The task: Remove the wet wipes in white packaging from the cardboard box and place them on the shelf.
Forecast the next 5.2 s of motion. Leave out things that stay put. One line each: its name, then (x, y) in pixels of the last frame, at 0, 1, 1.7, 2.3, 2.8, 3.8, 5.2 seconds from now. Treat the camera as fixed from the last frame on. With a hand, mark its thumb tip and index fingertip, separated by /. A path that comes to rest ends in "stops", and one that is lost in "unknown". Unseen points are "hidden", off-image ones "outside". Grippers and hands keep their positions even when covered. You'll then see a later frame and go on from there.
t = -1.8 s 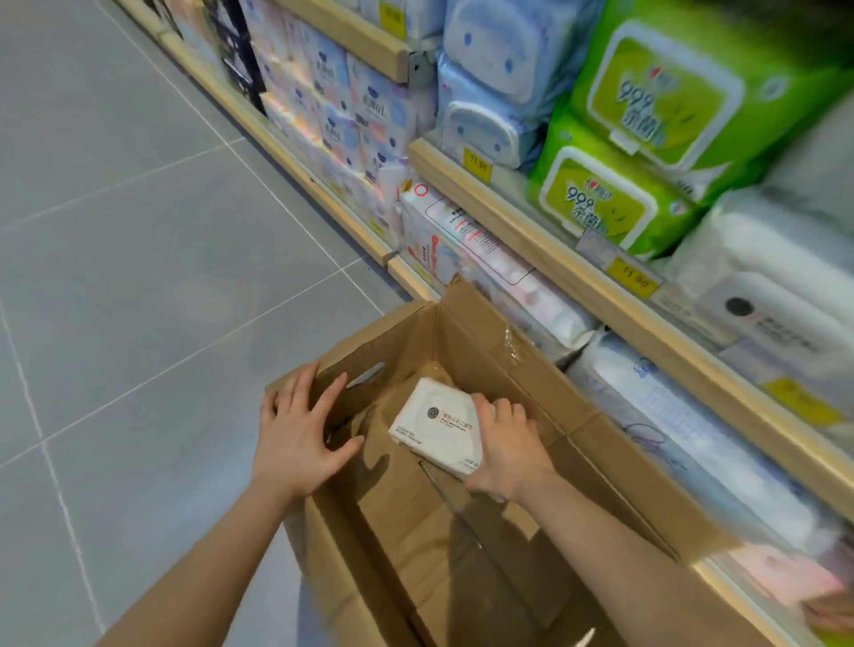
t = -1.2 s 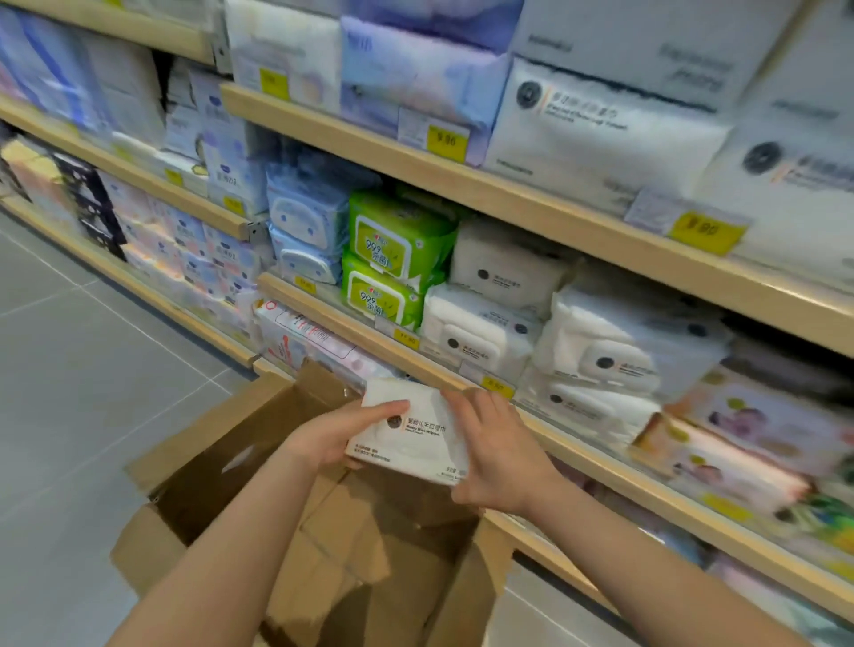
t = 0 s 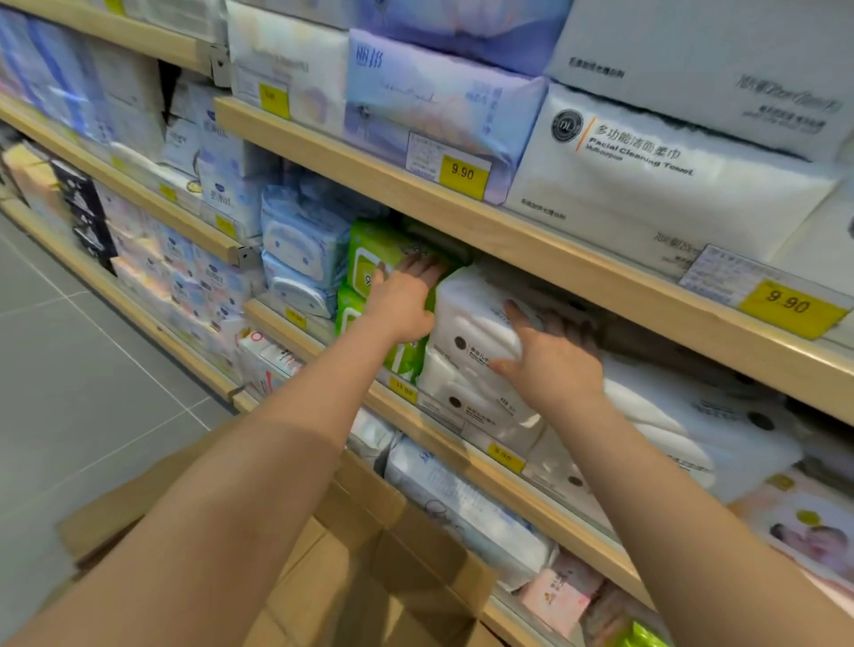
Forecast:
white wet wipes pack: (487, 334) (503, 342) (503, 342) (503, 342) (510, 344) (509, 349) (506, 332)
left hand: (423, 311)/(441, 260) (794, 621)/(831, 571) (687, 598)/(742, 537) (690, 590)/(749, 533) (559, 404)/(561, 337) (520, 377)/(523, 303) (368, 314)/(343, 281)
right hand: (491, 352)/(513, 294) outside (795, 524)/(833, 463) (812, 529)/(840, 471) (597, 448)/(620, 375) (540, 375)/(556, 339) (423, 294)/(435, 268)

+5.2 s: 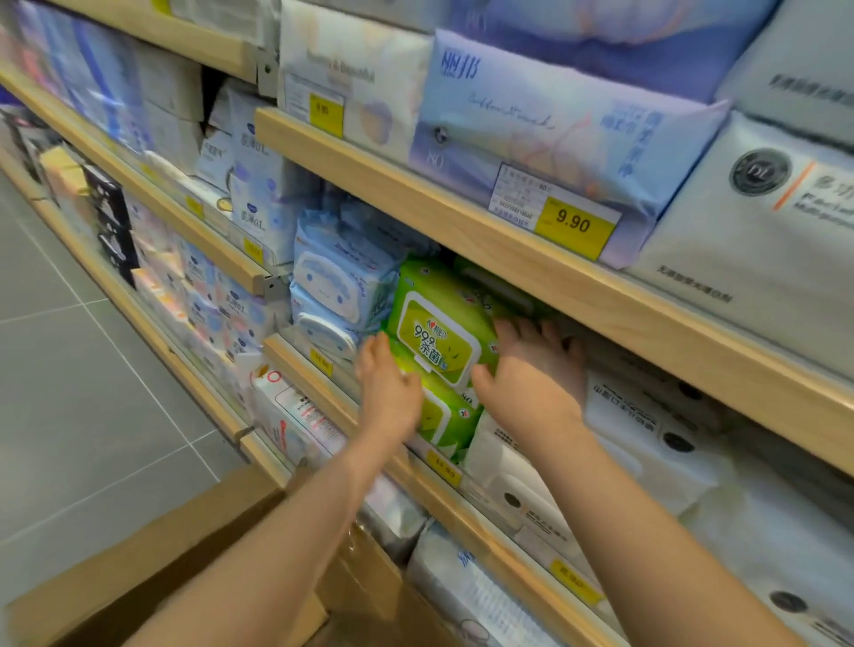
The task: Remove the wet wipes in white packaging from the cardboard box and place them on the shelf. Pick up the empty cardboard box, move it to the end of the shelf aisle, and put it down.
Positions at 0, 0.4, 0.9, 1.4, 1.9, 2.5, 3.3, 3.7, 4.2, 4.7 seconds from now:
open brown cardboard box: (314, 600) (314, 600) (314, 600) (314, 600) outside outside outside hidden outside outside
left hand: (410, 371)/(382, 327) (461, 421)/(422, 348) (376, 412)/(360, 368) outside outside outside outside unknown
right hand: (485, 360)/(499, 326) (494, 350)/(494, 330) (476, 383)/(477, 335) outside/(410, 568) outside/(424, 606) (312, 603)/(303, 455) (171, 278)/(187, 169) outside outside outside

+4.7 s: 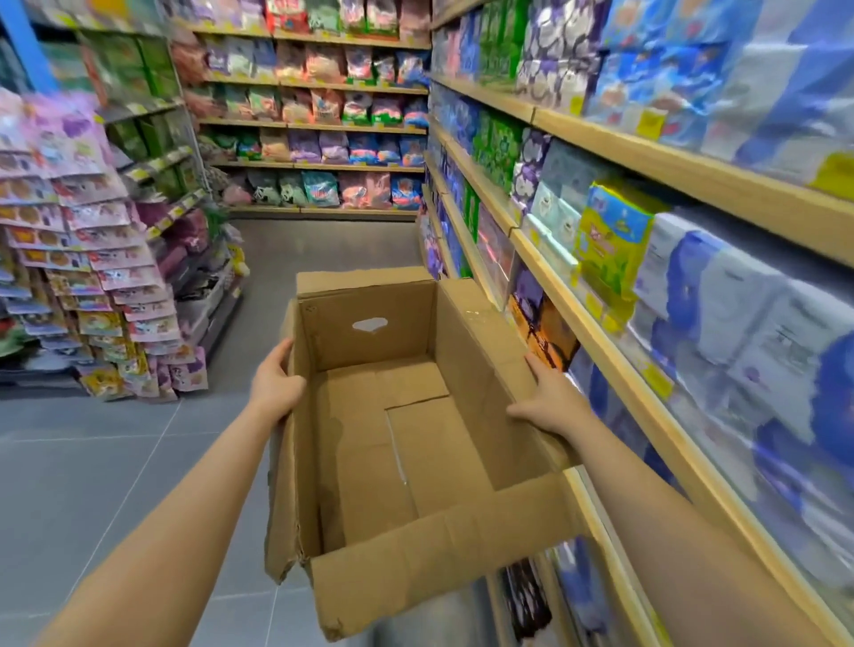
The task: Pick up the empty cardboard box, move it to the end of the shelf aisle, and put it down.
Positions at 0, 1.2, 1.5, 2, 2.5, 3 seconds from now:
open brown cardboard box: (407, 440) (387, 218) (370, 199) (379, 175) (387, 157) (388, 166)
left hand: (300, 382)/(289, 337) (342, 193)/(333, 179) (334, 177)/(328, 166) (351, 156)/(348, 148) (364, 143)/(361, 137) (370, 156)/(369, 153)
right hand: (502, 409)/(525, 348) (423, 200)/(432, 185) (403, 184)/(411, 172) (406, 163)/(415, 154) (410, 147)/(418, 140) (405, 161)/(415, 156)

